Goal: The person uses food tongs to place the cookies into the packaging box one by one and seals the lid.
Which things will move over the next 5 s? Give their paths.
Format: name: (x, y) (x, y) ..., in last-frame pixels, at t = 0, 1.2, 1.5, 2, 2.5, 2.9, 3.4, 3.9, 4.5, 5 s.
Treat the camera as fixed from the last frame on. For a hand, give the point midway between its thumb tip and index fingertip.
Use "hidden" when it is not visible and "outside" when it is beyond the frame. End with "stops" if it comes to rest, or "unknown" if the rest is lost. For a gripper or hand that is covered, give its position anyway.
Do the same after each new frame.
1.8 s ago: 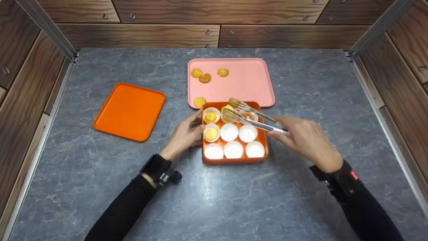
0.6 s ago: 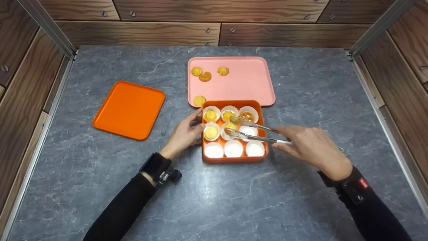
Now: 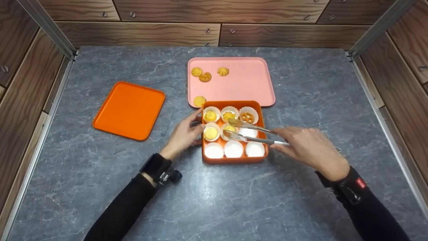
metal food tongs: (263, 136) (260, 117) (260, 102) (252, 84) (247, 78) (246, 77) (245, 77) (245, 78) (249, 78) (250, 79)
right hand: (277, 143) (276, 128) (275, 114) (265, 98) (258, 93) (256, 91) (254, 92) (254, 92) (259, 92) (261, 93)

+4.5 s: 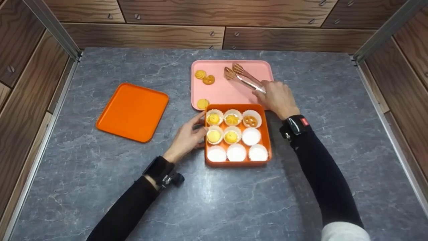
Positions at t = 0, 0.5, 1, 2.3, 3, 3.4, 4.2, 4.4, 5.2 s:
metal food tongs: (252, 82) (253, 82) (254, 85) (268, 96) (275, 92) (271, 94) (273, 91) (274, 91) (298, 110)
flower-shaped golden cookie: (230, 75) (232, 76) (234, 77) (243, 87) (248, 85) (249, 83) (252, 79) (253, 78) (261, 91)
right hand: (263, 95) (264, 96) (264, 98) (280, 108) (284, 104) (282, 106) (284, 105) (285, 105) (307, 121)

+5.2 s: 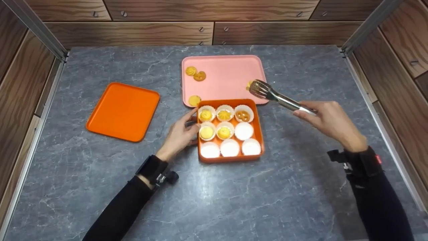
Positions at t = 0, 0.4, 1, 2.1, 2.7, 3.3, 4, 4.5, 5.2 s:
metal food tongs: (289, 102) (288, 121) (278, 130) (276, 128) (276, 129) (267, 104) (233, 81) (222, 80) (218, 80)
flower-shaped golden cookie: (251, 86) (249, 112) (244, 128) (243, 132) stops
right hand: (298, 113) (301, 130) (297, 143) (296, 141) (295, 141) (282, 114) (246, 93) (235, 95) (233, 95)

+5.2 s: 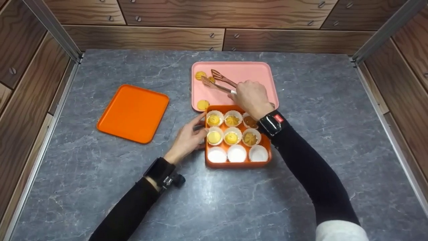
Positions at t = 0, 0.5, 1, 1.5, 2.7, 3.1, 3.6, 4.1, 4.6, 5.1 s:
metal food tongs: (227, 86) (236, 87) (244, 92) (243, 92) (255, 94) (260, 107) (260, 128) (259, 142) (256, 149) (251, 152)
brown pretzel-shaped cookie: (209, 81) (216, 81) (223, 87) (223, 86) (228, 86) (230, 96) (228, 118) (225, 135) (222, 145) (217, 150)
right hand: (241, 101) (249, 102) (258, 106) (257, 106) (269, 109) (275, 120) (278, 139) (275, 151) (272, 157) (268, 159)

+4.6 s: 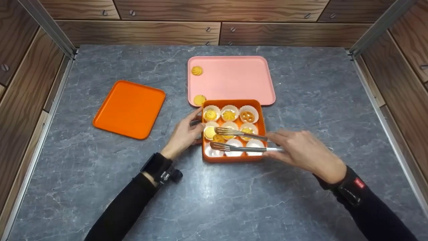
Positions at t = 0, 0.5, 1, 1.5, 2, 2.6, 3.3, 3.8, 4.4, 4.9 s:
metal food tongs: (253, 143) (248, 146) (247, 146) (247, 144) (250, 130) (243, 89) (224, 77) (219, 73) stops
brown pretzel-shaped cookie: (219, 139) (214, 145) (214, 146) (213, 150) stops
right hand: (269, 150) (265, 153) (263, 151) (264, 150) (267, 137) (259, 102) (239, 89) (234, 87) stops

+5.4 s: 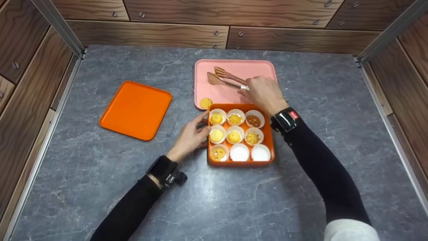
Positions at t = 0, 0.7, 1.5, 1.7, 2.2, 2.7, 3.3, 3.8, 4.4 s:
metal food tongs: (236, 82) (249, 90) (263, 103) (266, 108) (276, 121) (280, 137) (281, 149) (279, 154) (276, 156)
round swirled golden cookie: (215, 78) (224, 85) (234, 95) (236, 99) (244, 110) (246, 126) (245, 141) (244, 146) (241, 151)
right hand: (250, 96) (263, 104) (279, 118) (280, 121) (292, 134) (298, 149) (299, 161) (297, 163) (294, 165)

